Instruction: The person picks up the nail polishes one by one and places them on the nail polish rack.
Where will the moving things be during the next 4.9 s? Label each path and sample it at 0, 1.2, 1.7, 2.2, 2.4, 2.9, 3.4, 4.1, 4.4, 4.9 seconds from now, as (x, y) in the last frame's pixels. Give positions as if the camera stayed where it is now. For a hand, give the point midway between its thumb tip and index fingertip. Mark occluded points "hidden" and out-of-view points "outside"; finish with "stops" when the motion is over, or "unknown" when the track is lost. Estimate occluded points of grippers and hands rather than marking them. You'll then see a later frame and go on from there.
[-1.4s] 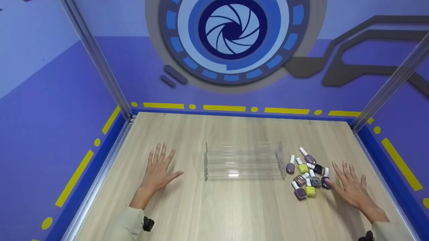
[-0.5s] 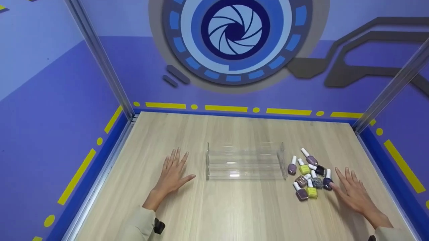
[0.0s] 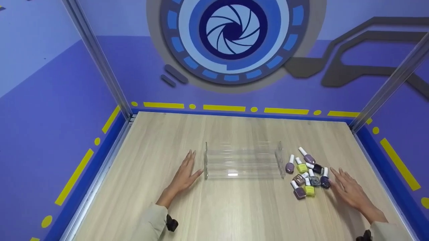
dark navy nail polish bottle: (325, 179) (325, 179) (325, 179) (325, 180) (325, 180) (326, 179) (330, 177) (330, 168) (328, 164) (318, 155)
left hand: (201, 163) (210, 161) stops
right hand: (333, 177) (335, 176) (333, 175) (329, 176) (329, 177) (330, 178) (334, 175) (334, 168) (332, 164) (322, 155)

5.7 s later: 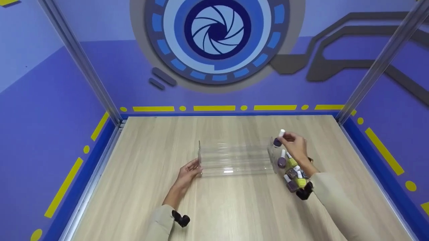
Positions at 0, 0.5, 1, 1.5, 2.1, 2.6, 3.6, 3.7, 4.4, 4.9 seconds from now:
dark navy nail polish bottle: (279, 139) (258, 136) (244, 134) (234, 136) (225, 139) (216, 142) (211, 144) stops
right hand: (282, 139) (261, 135) (247, 134) (237, 136) (227, 139) (218, 143) (220, 140) (225, 138) (280, 124) (296, 139)

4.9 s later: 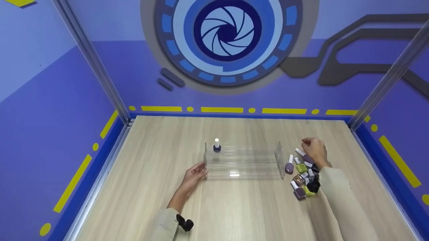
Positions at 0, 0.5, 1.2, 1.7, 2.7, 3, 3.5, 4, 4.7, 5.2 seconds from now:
mauve nail polish bottle: (305, 157) (305, 157) (305, 153) (308, 152) (316, 151) (316, 147) (308, 141) (300, 141) (281, 142) (262, 145)
right hand: (304, 144) (308, 153) (305, 156) (308, 154) (319, 151) (320, 145) (311, 139) (303, 139) (285, 140) (266, 144)

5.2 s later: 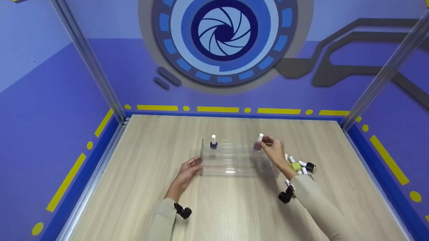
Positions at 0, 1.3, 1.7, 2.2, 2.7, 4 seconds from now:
mauve nail polish bottle: (258, 143) (225, 150) (219, 151) (217, 155) stops
right hand: (261, 143) (228, 148) (222, 149) (219, 153) (216, 154) (271, 144)

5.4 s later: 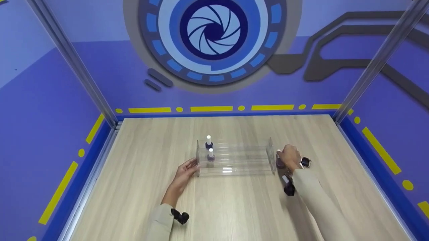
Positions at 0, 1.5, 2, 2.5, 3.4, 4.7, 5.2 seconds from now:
mauve nail polish bottle: (280, 161) (287, 152) (289, 145) (279, 145) (246, 153) (216, 163) (213, 167)
right hand: (283, 156) (290, 146) (292, 141) (281, 141) (248, 151) (217, 163) (215, 166)

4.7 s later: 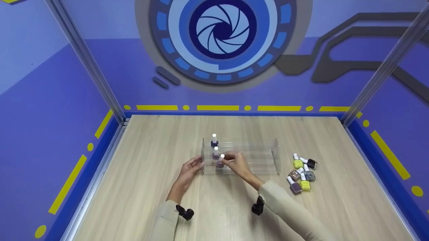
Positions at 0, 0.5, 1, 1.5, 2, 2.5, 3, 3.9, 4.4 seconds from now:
right hand: (222, 161) (220, 164) (218, 166) (235, 157) (282, 140) (303, 152) (306, 161) (309, 159) (316, 156)

